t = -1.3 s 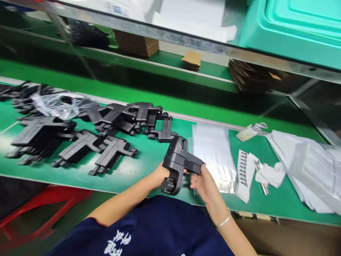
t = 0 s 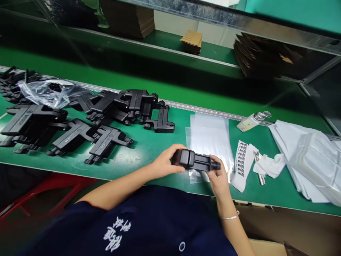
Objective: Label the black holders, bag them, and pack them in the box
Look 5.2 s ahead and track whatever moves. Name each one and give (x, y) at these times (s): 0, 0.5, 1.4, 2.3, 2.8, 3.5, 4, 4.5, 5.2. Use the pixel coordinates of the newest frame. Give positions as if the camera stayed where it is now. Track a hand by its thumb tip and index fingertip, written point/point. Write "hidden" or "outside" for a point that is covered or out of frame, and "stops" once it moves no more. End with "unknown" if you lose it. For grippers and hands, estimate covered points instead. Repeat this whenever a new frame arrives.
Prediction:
black plastic clamp holder: (193, 161) (196, 166) (183, 163) (186, 155) (189, 153) (179, 140) (201, 158) (199, 166) (194, 161)
left hand: (187, 170)/(186, 150) (180, 171)/(188, 166) (174, 163)/(175, 146) (171, 140)/(179, 138) (178, 145)/(182, 139) (164, 125)/(174, 133) (195, 161)/(199, 134) (195, 153)/(202, 139) (180, 147)/(186, 155)
right hand: (208, 171)/(210, 156) (207, 177)/(214, 161) (212, 172)/(209, 176) (207, 159)/(203, 162) (210, 155)/(204, 164) (183, 180)/(177, 173) (214, 156)/(206, 148) unknown

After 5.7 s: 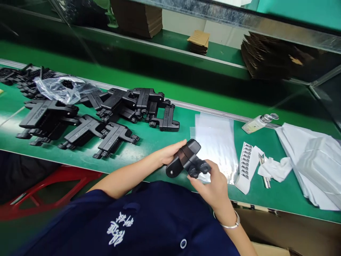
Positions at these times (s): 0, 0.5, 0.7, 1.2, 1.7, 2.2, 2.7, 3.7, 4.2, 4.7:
black plastic clamp holder: (188, 159) (184, 150) (180, 147) (185, 148) (185, 148) (185, 150) (185, 158) stops
small barcode label: hidden hidden hidden (246, 175) (250, 179) (247, 173) (188, 160) stops
left hand: (187, 139)/(196, 149) (185, 136)/(185, 132) (180, 136)/(179, 128) (238, 174)/(241, 167) (248, 180)/(250, 177) (197, 145)/(201, 141) (181, 152)/(187, 147) stops
right hand: (192, 173)/(201, 163) (243, 170)/(241, 162) (258, 175)/(254, 176) (253, 179)/(252, 174) (255, 185)/(251, 183) (250, 179)/(249, 172) (193, 157)/(193, 162) stops

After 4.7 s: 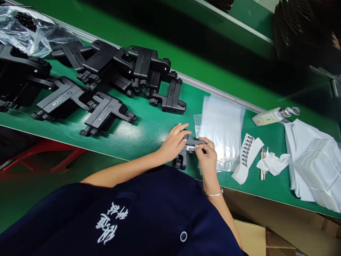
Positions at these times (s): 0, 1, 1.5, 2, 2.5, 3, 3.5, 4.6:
black plastic clamp holder: (188, 146) (189, 146) (191, 148) (188, 147) (189, 147) (259, 163) (243, 167) (251, 196)
small barcode label: (191, 148) (191, 149) (192, 149) (192, 148) (192, 148) (261, 175) hidden hidden
clear plastic bag: (220, 137) (220, 137) (220, 137) (220, 137) (220, 137) (213, 128) (207, 135) (208, 144)
left hand: (183, 139)/(191, 134) (182, 152)/(187, 151) (193, 157)/(196, 154) (171, 148)/(178, 139) (178, 130)/(182, 126) (216, 182)/(223, 175) (210, 179)/(214, 168) (206, 167)/(203, 168)
right hand: (196, 146)/(195, 151) (203, 150)/(201, 144) (200, 153)/(201, 140) (188, 159)/(192, 144) (197, 151)/(198, 138) (260, 182)/(288, 178) (246, 176)/(247, 162) (240, 186)/(252, 175)

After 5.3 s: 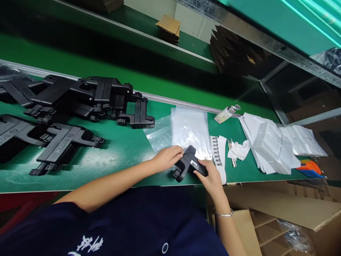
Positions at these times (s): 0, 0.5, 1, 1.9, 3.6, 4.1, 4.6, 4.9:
black plastic clamp holder: (189, 164) (184, 148) (166, 162) (203, 190) hidden hidden hidden hidden
black plastic clamp holder: (63, 146) (63, 146) (63, 146) (63, 146) (63, 146) (73, 135) (143, 144) (162, 151)
clear plastic bag: (164, 139) (169, 141) (177, 174) (208, 189) hidden hidden hidden hidden
left hand: (180, 155)/(181, 158) (192, 162)/(198, 158) (179, 161)/(188, 153) (192, 188)/(207, 158) (176, 168)/(182, 158) (76, 144)/(65, 141) (148, 148)/(157, 141) (150, 143)/(159, 142)
right hand: (195, 170)/(197, 161) (189, 158)/(189, 153) (174, 162)/(167, 159) (216, 194)/(217, 196) unknown

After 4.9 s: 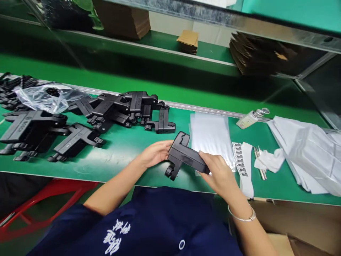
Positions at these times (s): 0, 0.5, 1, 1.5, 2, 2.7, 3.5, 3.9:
black plastic clamp holder: (184, 156) (189, 153) (192, 159) (188, 162) (186, 166) (188, 164) (190, 157) (193, 158)
left hand: (174, 148)/(180, 146) (179, 150)/(178, 143) (182, 168)/(184, 148) (180, 165)/(179, 149) (177, 178)/(178, 155) (177, 177)/(179, 153) (176, 150)/(175, 141) (175, 147)/(178, 140)
right hand: (200, 168)/(197, 151) (211, 154)/(206, 153) (203, 168)/(204, 153) (201, 172)/(202, 161) (214, 171)/(214, 165) (213, 166)/(207, 168) (205, 164)/(204, 159) (211, 158)/(206, 160)

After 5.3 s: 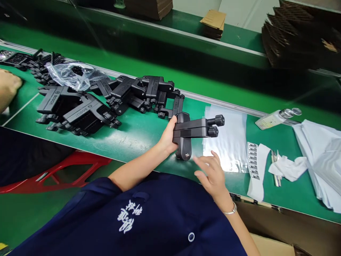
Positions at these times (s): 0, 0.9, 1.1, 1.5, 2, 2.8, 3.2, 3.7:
black plastic clamp holder: (192, 132) (214, 159) (216, 154) (219, 156) (213, 153) (206, 147) (232, 155) (232, 155)
left hand: (175, 114)/(184, 122) (212, 136)/(214, 134) (211, 154)/(217, 131) (195, 163)/(202, 137) (193, 141)/(196, 149) (194, 127)/(191, 127) (209, 143)/(207, 140) (257, 177)/(258, 174)
right hand: (197, 170)/(195, 157) (222, 156)/(202, 147) (228, 156)/(214, 146) (238, 170)/(229, 149) (230, 160)/(224, 158) (272, 175)/(265, 172) (265, 181)/(264, 176) (264, 182)/(260, 178)

